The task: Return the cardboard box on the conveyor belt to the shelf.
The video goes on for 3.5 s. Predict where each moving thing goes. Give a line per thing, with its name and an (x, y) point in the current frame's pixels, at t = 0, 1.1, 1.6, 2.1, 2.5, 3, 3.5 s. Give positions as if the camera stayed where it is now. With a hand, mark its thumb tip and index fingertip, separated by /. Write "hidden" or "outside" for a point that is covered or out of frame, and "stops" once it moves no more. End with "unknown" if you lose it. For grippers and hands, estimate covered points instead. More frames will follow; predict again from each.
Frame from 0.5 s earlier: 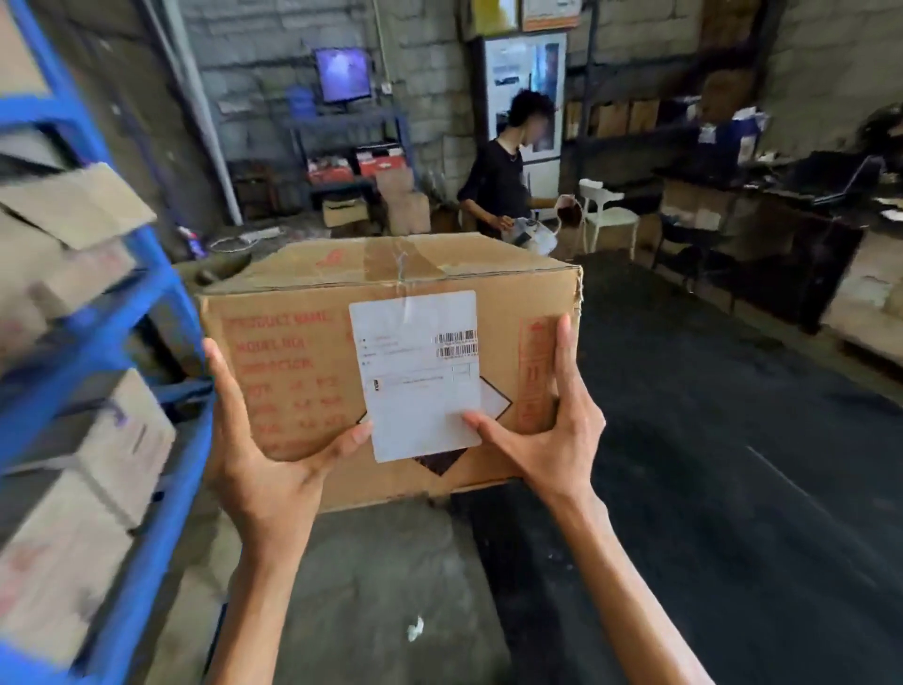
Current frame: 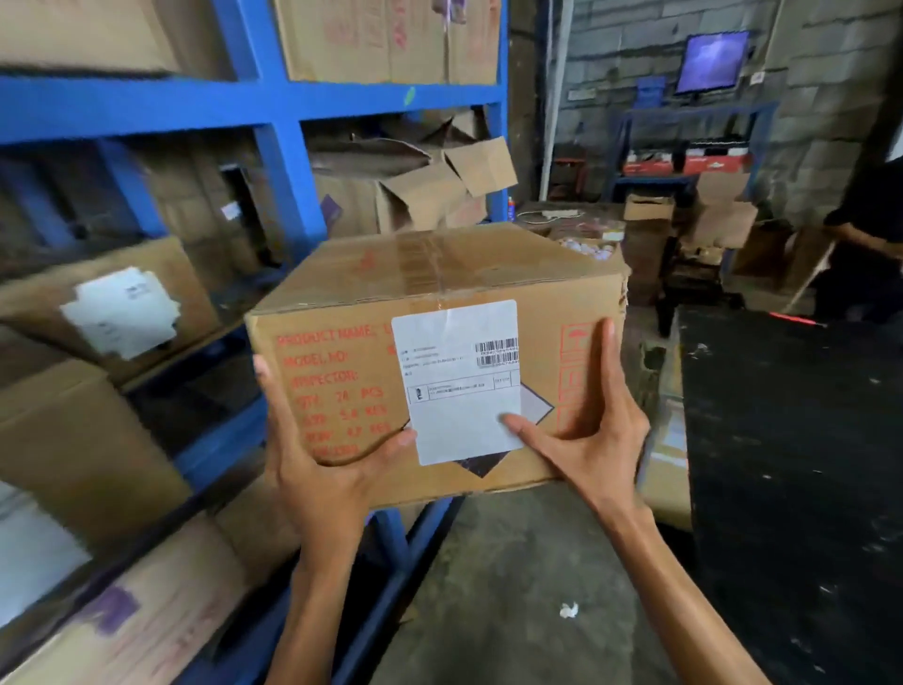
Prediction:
brown cardboard box with white label and red print: (440, 364) (305, 329) (234, 331) stops
left hand: (419, 433)/(256, 356) (306, 385)/(160, 383) (233, 375)/(96, 385) (224, 388)/(121, 399) (227, 387)/(143, 393) (227, 385)/(182, 367) (225, 385)/(180, 363)
right hand: (509, 418)/(607, 319) (359, 346)/(386, 268) (286, 334)/(303, 281) (288, 340)/(307, 291) (289, 341)/(307, 297) (263, 347)/(264, 305) (261, 345)/(262, 301)

